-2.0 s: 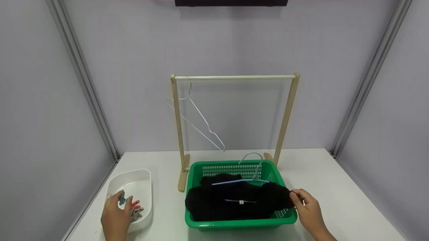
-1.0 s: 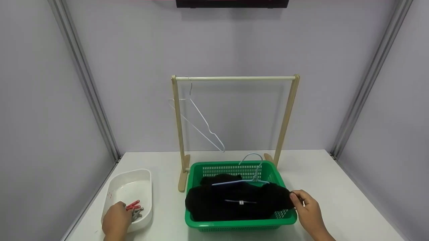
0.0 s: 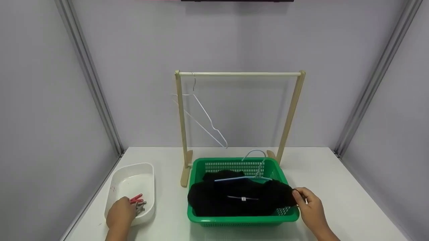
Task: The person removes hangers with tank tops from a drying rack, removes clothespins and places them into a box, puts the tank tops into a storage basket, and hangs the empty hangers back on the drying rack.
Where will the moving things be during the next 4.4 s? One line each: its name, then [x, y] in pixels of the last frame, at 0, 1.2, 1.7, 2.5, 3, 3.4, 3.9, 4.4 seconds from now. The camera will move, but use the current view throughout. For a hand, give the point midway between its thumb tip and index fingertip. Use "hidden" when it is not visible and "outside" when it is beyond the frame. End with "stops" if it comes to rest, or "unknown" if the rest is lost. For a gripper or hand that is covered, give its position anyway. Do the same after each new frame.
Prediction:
left hand: [130, 205] [132, 198] [143, 186] [175, 179] [196, 182] [201, 185] stops

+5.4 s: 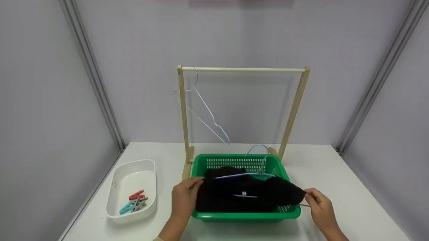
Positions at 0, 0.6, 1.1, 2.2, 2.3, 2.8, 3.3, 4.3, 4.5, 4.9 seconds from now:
blue wire hanger: [260, 176] [263, 176] [268, 169] [268, 166] [268, 166] [265, 166] [262, 168] [259, 170] stops
left hand: [202, 179] [197, 174] [191, 173] [194, 180] [197, 181] [205, 185] [210, 190] [215, 196] [214, 194] [213, 188]

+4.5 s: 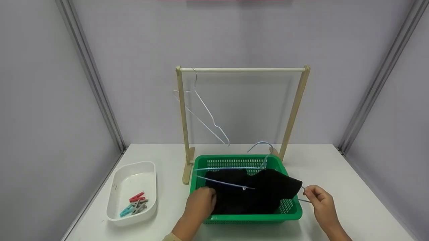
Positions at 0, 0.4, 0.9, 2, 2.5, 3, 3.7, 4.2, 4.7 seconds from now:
blue wire hanger: [260, 171] [260, 171] [259, 173] [255, 178] [254, 175] [254, 175] [254, 176] [254, 176] [250, 175]
left hand: [215, 196] [213, 190] [210, 177] [214, 178] [213, 179] [213, 179] [212, 179] stops
right hand: [304, 190] [304, 190] [303, 190] [301, 189] [304, 180] [286, 172] [273, 174] [274, 175] [279, 173]

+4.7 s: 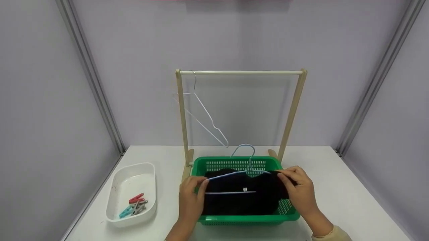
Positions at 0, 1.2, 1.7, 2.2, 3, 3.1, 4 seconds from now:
blue wire hanger: [248, 175] [241, 174] [238, 172] [236, 171] [233, 170] [232, 170] [233, 165]
left hand: [207, 180] [199, 179] [196, 179] [194, 179] stops
right hand: [277, 174] [288, 174] [294, 173] [295, 174] [295, 177] [295, 177] [290, 174]

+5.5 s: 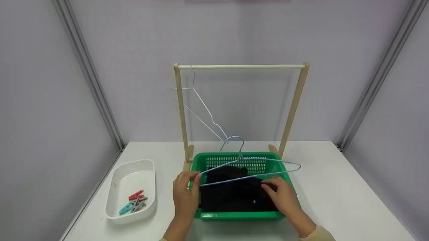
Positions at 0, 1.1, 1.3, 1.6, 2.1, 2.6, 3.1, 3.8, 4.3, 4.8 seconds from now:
blue wire hanger: [241, 165] [242, 164] [242, 165] [243, 168] [245, 169] [252, 167] [261, 166] [267, 167] [272, 165] [275, 154]
left hand: [200, 174] [201, 175] [202, 175] [202, 175] [204, 175] [201, 174] [197, 175] [194, 185] stops
right hand: [261, 183] [280, 168] [282, 166] [281, 167] [284, 169] [292, 169] [301, 169] [307, 172] [314, 170] [320, 155]

